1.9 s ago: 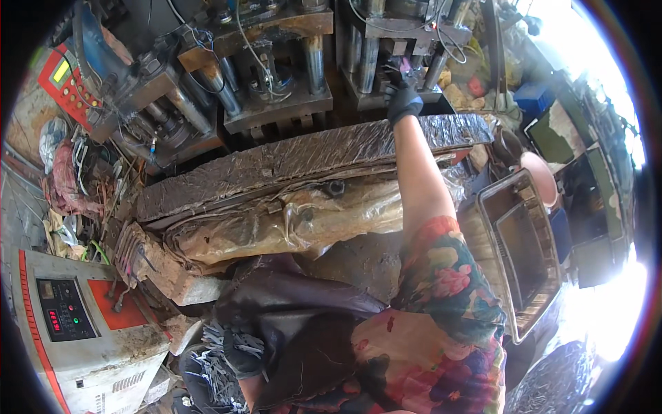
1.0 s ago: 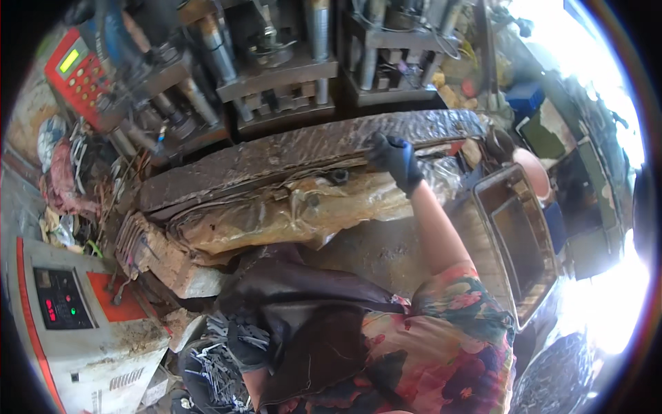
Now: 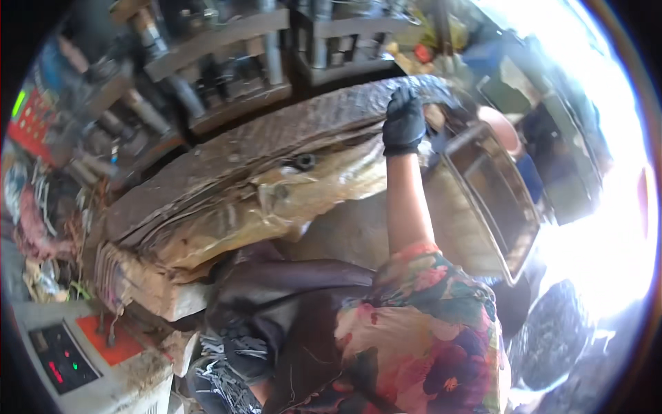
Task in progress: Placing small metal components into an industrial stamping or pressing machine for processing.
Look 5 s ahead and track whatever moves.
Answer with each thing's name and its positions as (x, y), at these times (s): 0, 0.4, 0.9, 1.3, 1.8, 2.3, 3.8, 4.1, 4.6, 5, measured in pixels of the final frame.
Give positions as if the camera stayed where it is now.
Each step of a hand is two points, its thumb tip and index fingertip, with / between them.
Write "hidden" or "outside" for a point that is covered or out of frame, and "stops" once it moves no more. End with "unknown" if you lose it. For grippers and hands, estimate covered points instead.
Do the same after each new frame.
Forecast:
bunch of flat steel blanks: (234, 348) (238, 333) (229, 347) (230, 343) (225, 335) (226, 343) (233, 346) (228, 346) (227, 343) (230, 341)
flat steel blank: (122, 294) (122, 294) (122, 294) (122, 294) (122, 294) (122, 294) (164, 313) (206, 120) (228, 79) (226, 80)
flat steel blank: hidden hidden hidden hidden hidden (197, 320) hidden (124, 288) stops
left hand: (228, 338)/(231, 328) (238, 330)/(236, 320) (232, 340)/(220, 328) (233, 335)/(228, 328) (232, 327)/(228, 321) (222, 336)/(216, 333) (228, 338)/(227, 332) stops
right hand: (398, 90)/(389, 89) (238, 273)/(233, 278) (222, 329)/(224, 323) (241, 331)/(232, 321) (254, 345)/(237, 337) (227, 311)/(234, 315) (174, 296)/(176, 309) (224, 145)/(217, 161) (236, 78)/(228, 98) (284, 200)/(290, 190)

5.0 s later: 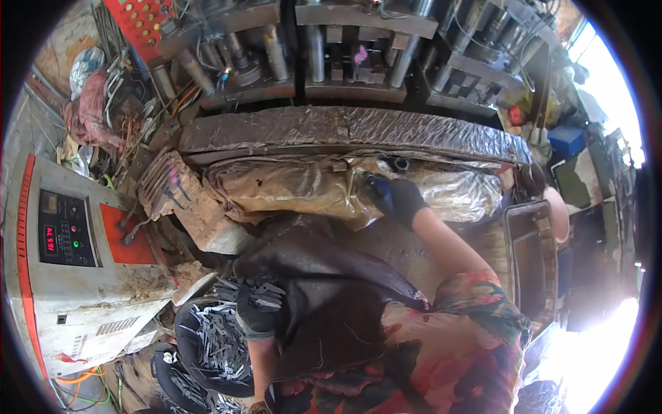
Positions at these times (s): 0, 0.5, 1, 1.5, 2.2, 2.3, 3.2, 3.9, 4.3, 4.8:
bunch of flat steel blanks: (253, 293) (241, 291) (239, 289) (257, 289) (272, 287) (268, 288) (261, 291) (248, 301) (248, 299) (256, 306)
flat steel blank: (179, 186) (179, 186) (179, 186) (179, 186) (179, 186) (179, 186) (179, 186) (179, 186) (180, 186) (401, 106)
flat steel blank: hidden hidden hidden hidden hidden hidden (190, 238) (165, 215) (160, 208) (160, 208)
left hand: (247, 283)/(249, 285) (238, 279)/(244, 277) (242, 281)/(247, 279) (267, 272)/(267, 261) (282, 282)/(285, 271) (276, 283)/(280, 273) (278, 294)/(274, 282) (259, 299)/(257, 292) (257, 299)/(260, 289) (253, 300)/(259, 293)
right hand: (368, 189)/(374, 183) (470, 93)/(462, 93) (475, 87)/(465, 89) (502, 132)/(497, 130) (255, 263)/(260, 257) (254, 261)/(259, 256) (226, 237)/(219, 245) (181, 214)/(176, 225) (189, 180)/(193, 208) (399, 130)/(386, 138)

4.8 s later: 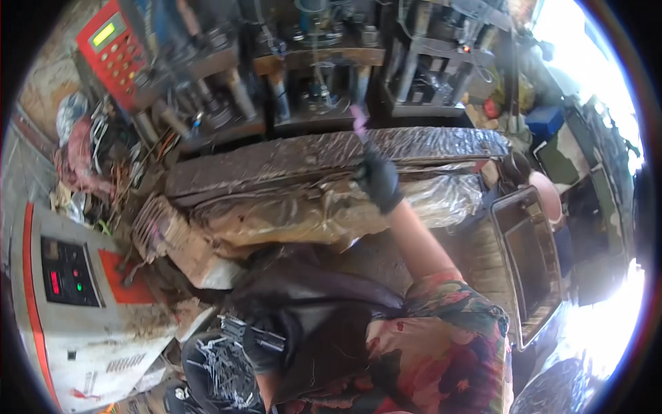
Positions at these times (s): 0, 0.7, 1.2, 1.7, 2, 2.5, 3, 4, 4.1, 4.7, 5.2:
bunch of flat steel blanks: (253, 334) (254, 322) (249, 327) (254, 324) (252, 323) (252, 325) (264, 326) (239, 325) stops
flat steel blank: hidden hidden hidden (319, 99) (319, 99) (337, 98) hidden hidden hidden hidden hidden
flat steel blank: (360, 126) (436, 86) (441, 90) (441, 90) hidden hidden hidden hidden hidden hidden hidden
flat steel blank: hidden hidden hidden hidden hidden hidden hidden (227, 308) (226, 295) (178, 235) (169, 227)
left hand: (250, 329)/(255, 322) (261, 316)/(265, 307) (253, 319)/(259, 310) (259, 318)/(262, 310) (278, 321)/(274, 314) (260, 321)/(261, 315) (258, 303)/(258, 295) (245, 319)/(237, 309) (246, 317)/(239, 309) (249, 317)/(241, 312) (249, 316)/(247, 312)
right hand: (366, 149)/(355, 159) (429, 88)/(422, 86) (469, 155)/(456, 167) (416, 151)/(405, 160) (363, 117)/(348, 125) (339, 106)/(333, 110) (459, 162)/(450, 162) (262, 297)/(261, 302) (251, 283)/(248, 291) (198, 236)/(194, 245) (178, 232)/(179, 247)

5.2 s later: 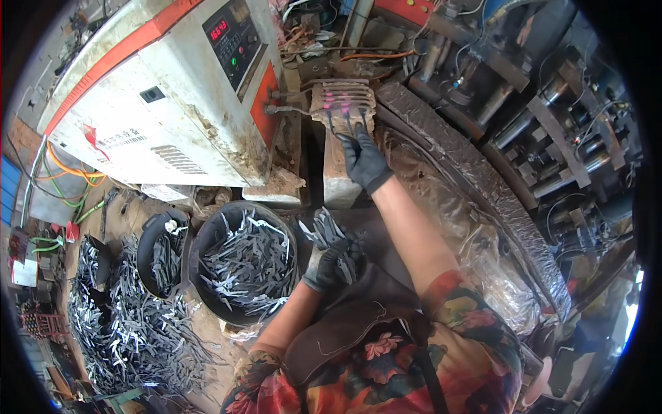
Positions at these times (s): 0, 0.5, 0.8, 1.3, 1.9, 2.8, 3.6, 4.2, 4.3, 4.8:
bunch of flat steel blanks: (330, 238) (320, 243) (330, 243) (332, 242) (333, 246) (324, 236) (318, 233) (346, 243) stops
flat steel blank: hidden hidden hidden hidden hidden (576, 258) (575, 326) hidden hidden hidden
flat steel blank: (346, 116) (401, 188) (532, 167) (529, 158) (533, 165) (533, 165) hidden hidden hidden hidden
left hand: (347, 242)/(348, 237) (327, 240)/(332, 240) (337, 238)/(343, 234) (339, 240)/(342, 235) (340, 240)/(341, 234) (332, 229)/(336, 226) (328, 224)/(337, 224) (356, 243)/(357, 227) (358, 245)/(360, 230) (359, 249)/(364, 234)
right hand: (358, 127)/(345, 136) (402, 204)/(396, 203) (515, 176)/(503, 174) (519, 155)/(512, 151) (498, 235)/(485, 233) (573, 256)/(559, 247) (560, 319)/(557, 313) (395, 211)/(385, 214) (366, 209)/(367, 215) (374, 203)/(373, 221)

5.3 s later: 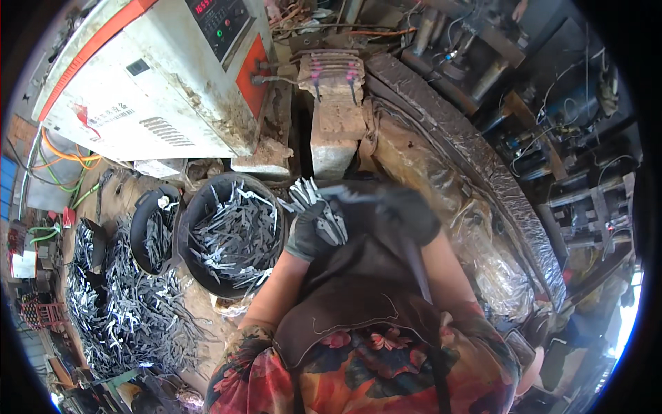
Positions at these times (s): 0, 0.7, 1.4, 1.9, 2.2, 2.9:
flat steel blank: (317, 84) (317, 84) (317, 82) (429, 148) (567, 217) (571, 222)
flat steel blank: (354, 196) (342, 103) (337, 86) stops
left hand: (320, 207)/(327, 197) (322, 207)/(326, 201) (325, 208)/(328, 203) (316, 209)/(315, 214) (314, 199)/(320, 199) (318, 198)/(325, 196)
right hand: (384, 189)/(374, 197) (352, 118)/(338, 124) (326, 91)/(310, 98) (428, 181)/(418, 178) (557, 225)/(548, 216) (566, 221)/(561, 214)

